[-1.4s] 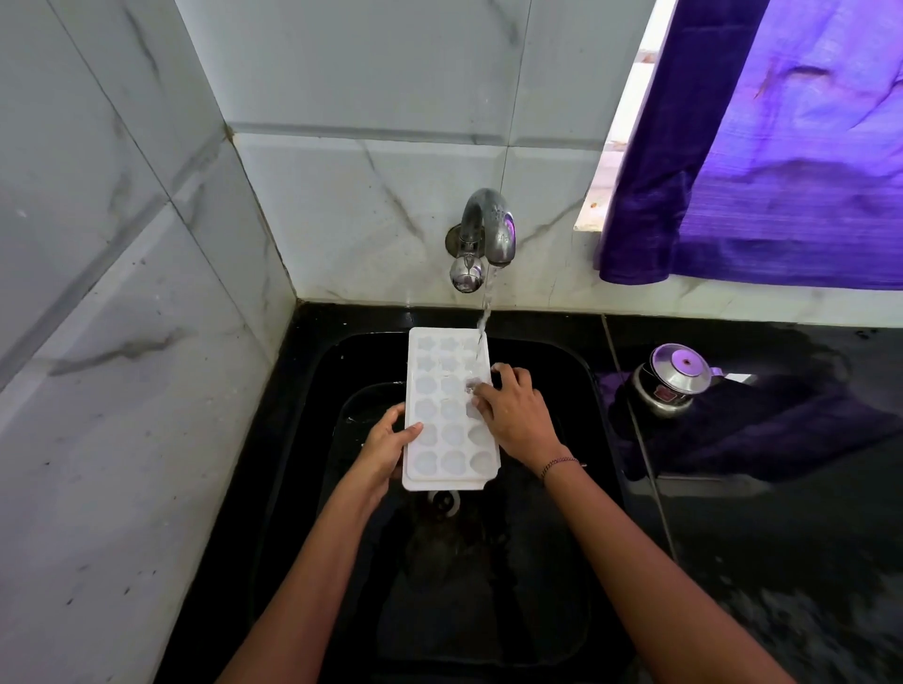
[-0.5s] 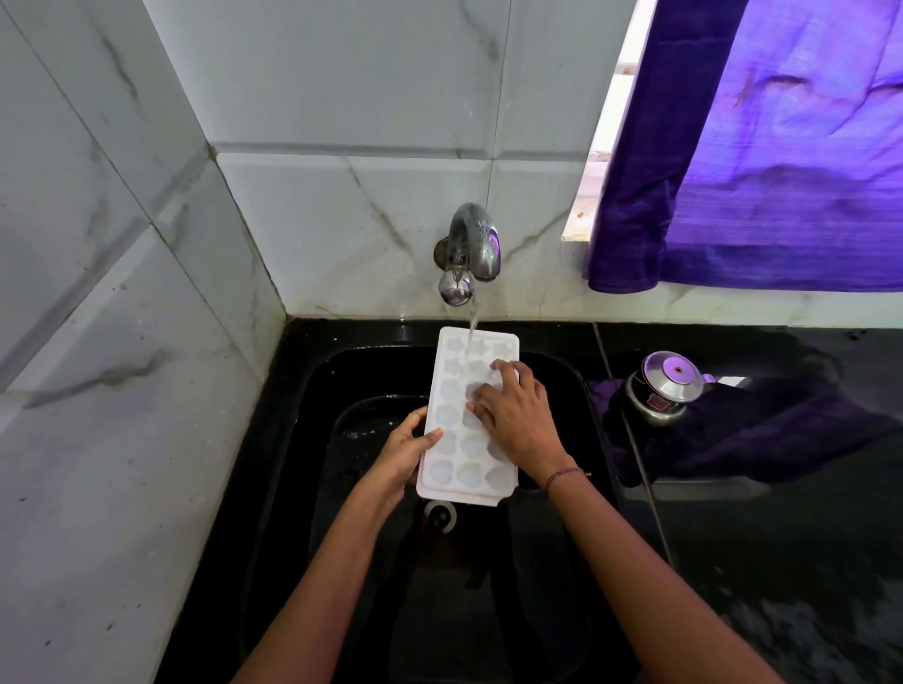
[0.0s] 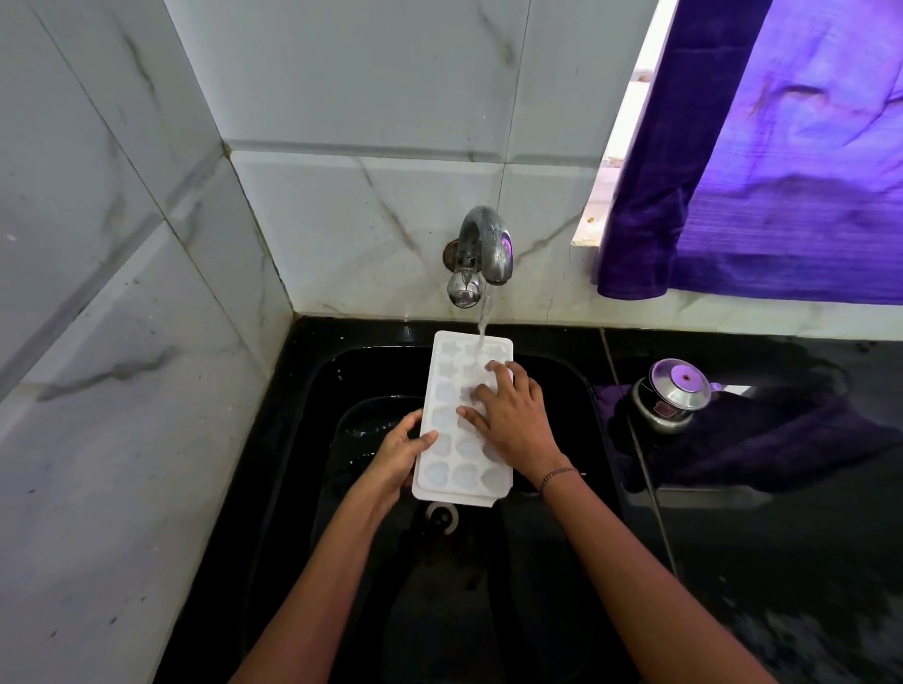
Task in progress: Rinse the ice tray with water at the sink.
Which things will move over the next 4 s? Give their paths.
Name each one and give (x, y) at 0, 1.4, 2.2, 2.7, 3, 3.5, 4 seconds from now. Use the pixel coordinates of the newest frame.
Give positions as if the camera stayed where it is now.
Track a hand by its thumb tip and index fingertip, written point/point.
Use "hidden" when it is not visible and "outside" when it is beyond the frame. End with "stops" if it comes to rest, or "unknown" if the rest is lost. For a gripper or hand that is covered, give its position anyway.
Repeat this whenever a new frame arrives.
white plastic ice tray: (467, 417) (475, 416) (438, 443) (439, 445) (443, 431) (468, 432) (469, 416)
left hand: (437, 430)/(436, 407) (450, 436)/(449, 410) (413, 462)/(408, 436) (409, 464)/(406, 440) (410, 448)/(407, 425) (434, 448)/(433, 425) (435, 431)/(434, 409)
right hand: (462, 408)/(475, 389) (447, 422)/(454, 389) (481, 421)/(476, 403) (469, 409)/(469, 392) (474, 392)/(473, 374) (473, 387)/(475, 375) (466, 379)/(475, 369)

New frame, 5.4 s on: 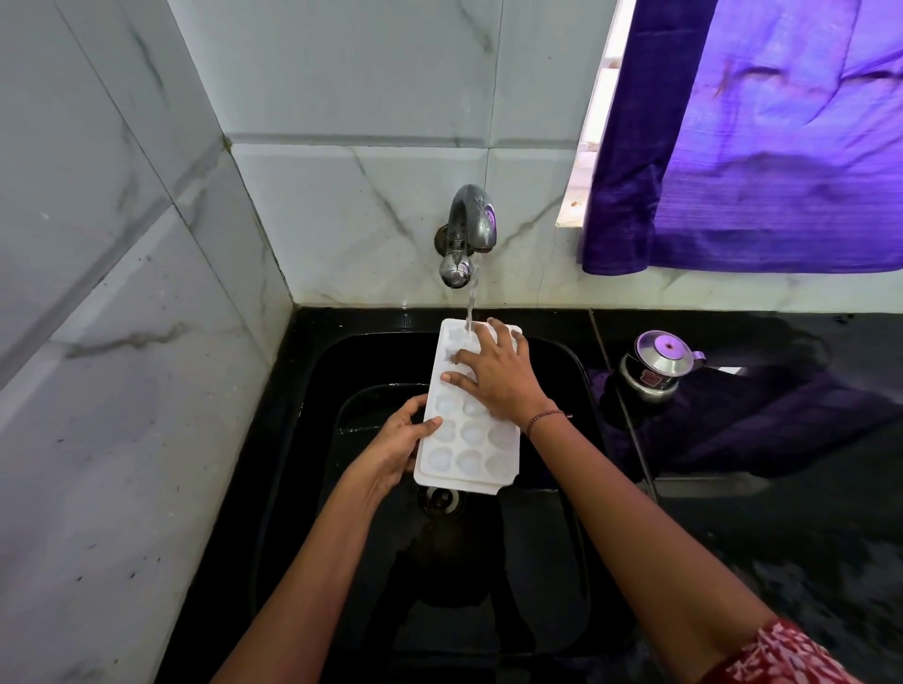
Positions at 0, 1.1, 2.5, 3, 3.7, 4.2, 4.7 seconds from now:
white plastic ice tray: (473, 405) (429, 424) (438, 434) (447, 432) (454, 433) (461, 438) (476, 434)
left hand: (442, 419)/(444, 397) (414, 441)/(411, 409) (408, 449)/(407, 426) (419, 446)/(419, 425) (422, 448)/(422, 423) (431, 452)/(434, 428) (446, 451)/(446, 425)
right hand: (447, 371)/(455, 356) (463, 390)/(473, 371) (466, 384)/(473, 368) (458, 379)/(463, 368) (463, 377)/(467, 364) (475, 380)/(481, 362) (463, 374)/(467, 360)

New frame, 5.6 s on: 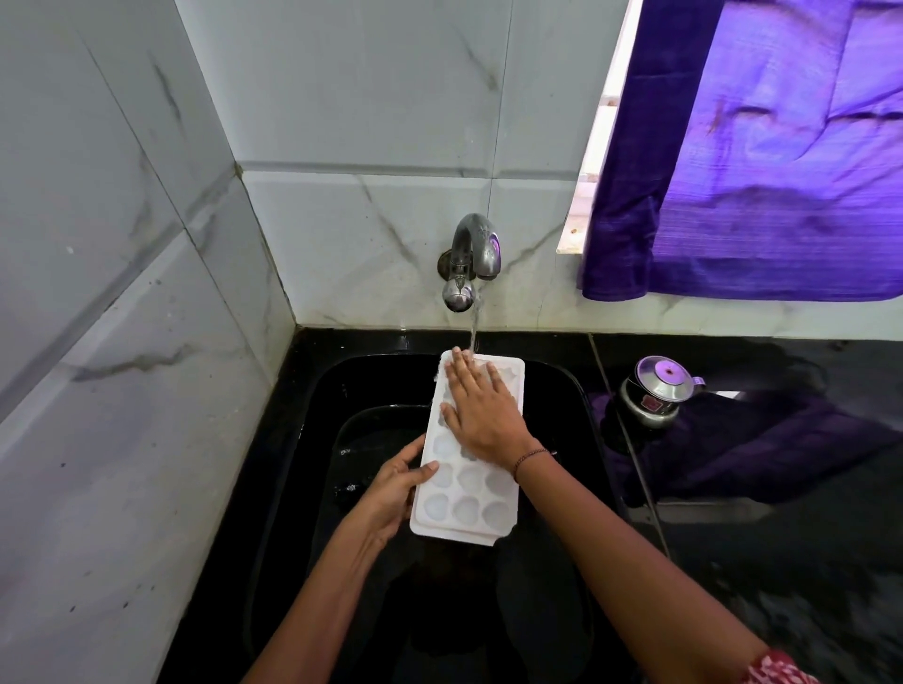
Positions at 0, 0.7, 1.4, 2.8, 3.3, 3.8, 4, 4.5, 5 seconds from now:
white plastic ice tray: (471, 446) (457, 413) (438, 414) (447, 385) (450, 386) (466, 388) (456, 392) (456, 396) (433, 410)
left hand: (441, 465)/(439, 432) (428, 430)/(427, 407) (480, 355)/(475, 368) (395, 433)/(395, 415) (402, 432)/(404, 413) (415, 435)/(419, 419) (405, 436)/(409, 419) (399, 430)/(398, 414) (387, 458)/(385, 443)
right hand: (442, 400)/(450, 356) (449, 489)/(430, 434) (457, 403)/(471, 383) (461, 354)/(493, 310) (410, 445)/(409, 400) (417, 414)/(431, 408) (407, 435)/(414, 415) (444, 438)/(424, 397) (481, 394)/(485, 374)

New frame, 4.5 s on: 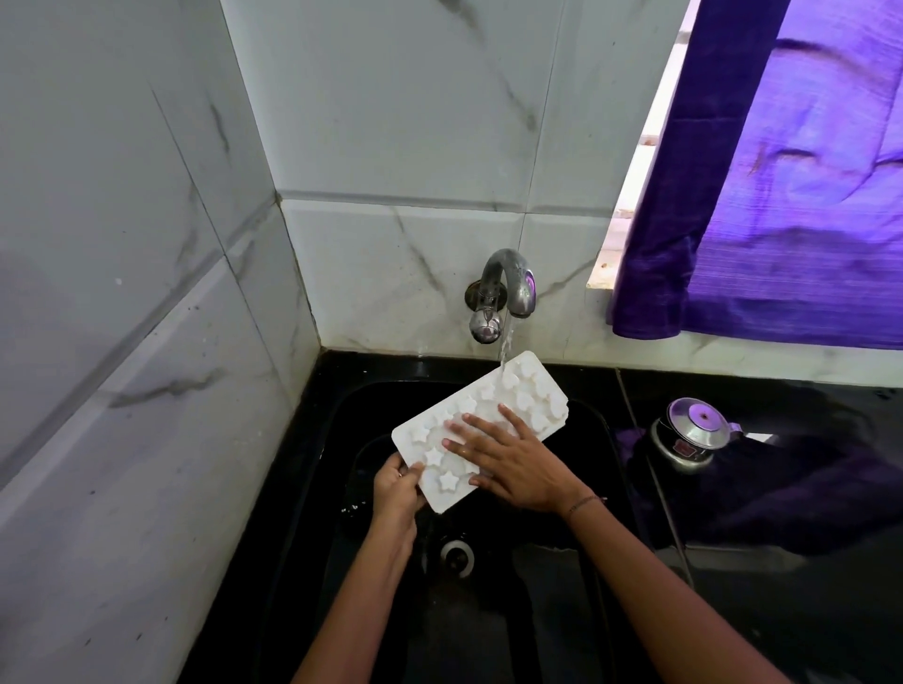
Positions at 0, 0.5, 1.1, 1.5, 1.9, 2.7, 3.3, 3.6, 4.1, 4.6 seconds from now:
white plastic ice tray: (480, 430) (456, 443) (469, 432) (486, 418) (502, 409) (473, 412) (420, 448) (420, 450) (471, 441) (488, 424)
left hand: (421, 464)/(421, 447) (407, 492)/(405, 475) (421, 475)/(419, 459) (438, 462)/(440, 445) (449, 447)/(453, 432) (422, 458)/(422, 443) (367, 501)/(368, 483) (365, 501)/(365, 485) (370, 445)/(394, 440) (398, 415)/(419, 413)
right hand: (468, 475)/(448, 431) (506, 430)/(510, 408) (483, 458)/(483, 430) (497, 460)/(491, 440) (489, 465)/(488, 449) (489, 458)/(480, 436) (479, 385)/(483, 364) (498, 373)/(492, 398) (545, 416)/(552, 415) (496, 408)/(528, 367)

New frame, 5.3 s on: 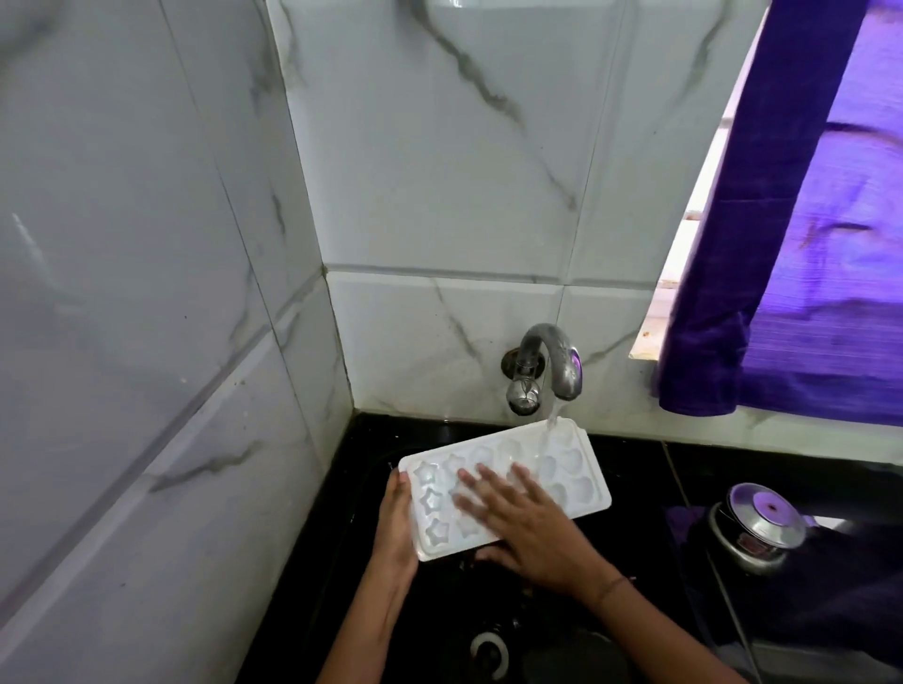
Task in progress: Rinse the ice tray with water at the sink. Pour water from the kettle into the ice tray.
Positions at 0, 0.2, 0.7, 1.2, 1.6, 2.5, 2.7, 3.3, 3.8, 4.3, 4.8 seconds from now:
white plastic ice tray: (502, 488) (477, 489) (503, 517) (521, 529) (501, 542) (539, 585) (594, 609) outside outside stops
left hand: (407, 473)/(437, 470) (379, 478)/(398, 474) (404, 501)/(423, 496) (423, 499)/(445, 500) (431, 539)/(423, 503) (448, 569)/(428, 545) (502, 588)/(479, 563) (714, 657)/(682, 637) (737, 660)/(700, 638) (741, 541)/(695, 526) (729, 498)/(725, 509)
right hand: (476, 550)/(462, 492) (547, 454)/(559, 404) (507, 383)/(518, 405) (601, 507)/(591, 514) (595, 533)/(593, 527) (646, 580)/(652, 556) (688, 597)/(695, 576) outside outside (882, 539)/(866, 544) (777, 506)/(777, 516)

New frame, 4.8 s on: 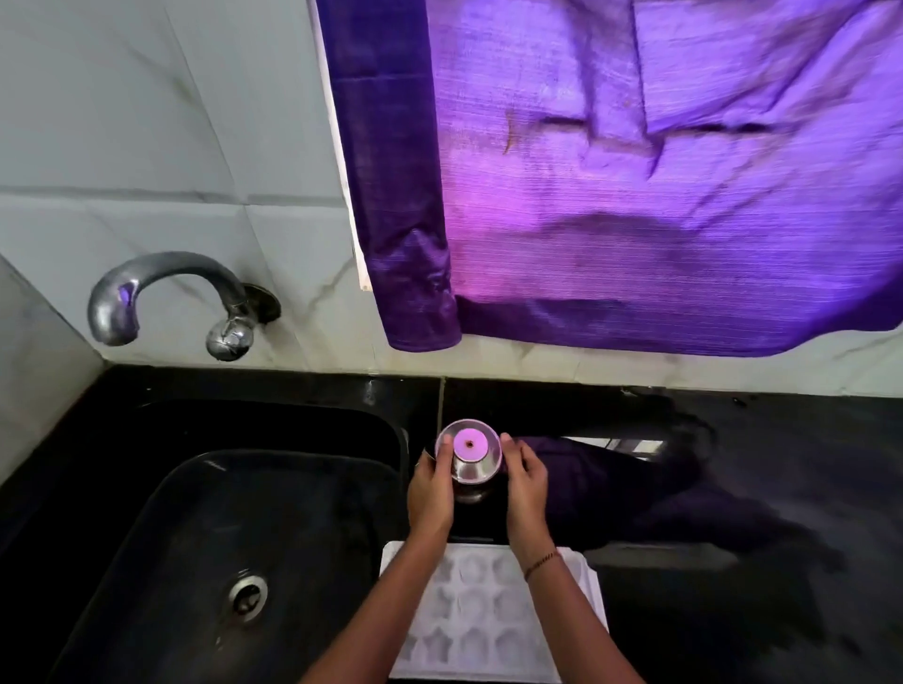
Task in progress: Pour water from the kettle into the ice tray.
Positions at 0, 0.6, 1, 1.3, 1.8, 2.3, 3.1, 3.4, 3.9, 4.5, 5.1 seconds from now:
small steel kettle with lid: (470, 458) (476, 466) (477, 532) (477, 545) (474, 549) (474, 551) (506, 556) (508, 558) (521, 553) (537, 565) (545, 566)
left hand: (444, 435)/(453, 446) (438, 434)/(451, 437) (394, 540)/(402, 520) (380, 585)/(373, 540) (374, 585)/(372, 534) stops
right hand: (501, 439)/(499, 450) (500, 432)/(516, 468) (508, 487)/(540, 538) (502, 492)/(540, 548) (488, 495)/(518, 541) (491, 496)/(526, 545) (520, 503)/(554, 559) (519, 503)/(550, 560) (547, 500)/(581, 552) (553, 509)/(592, 565) (559, 509)/(598, 566)

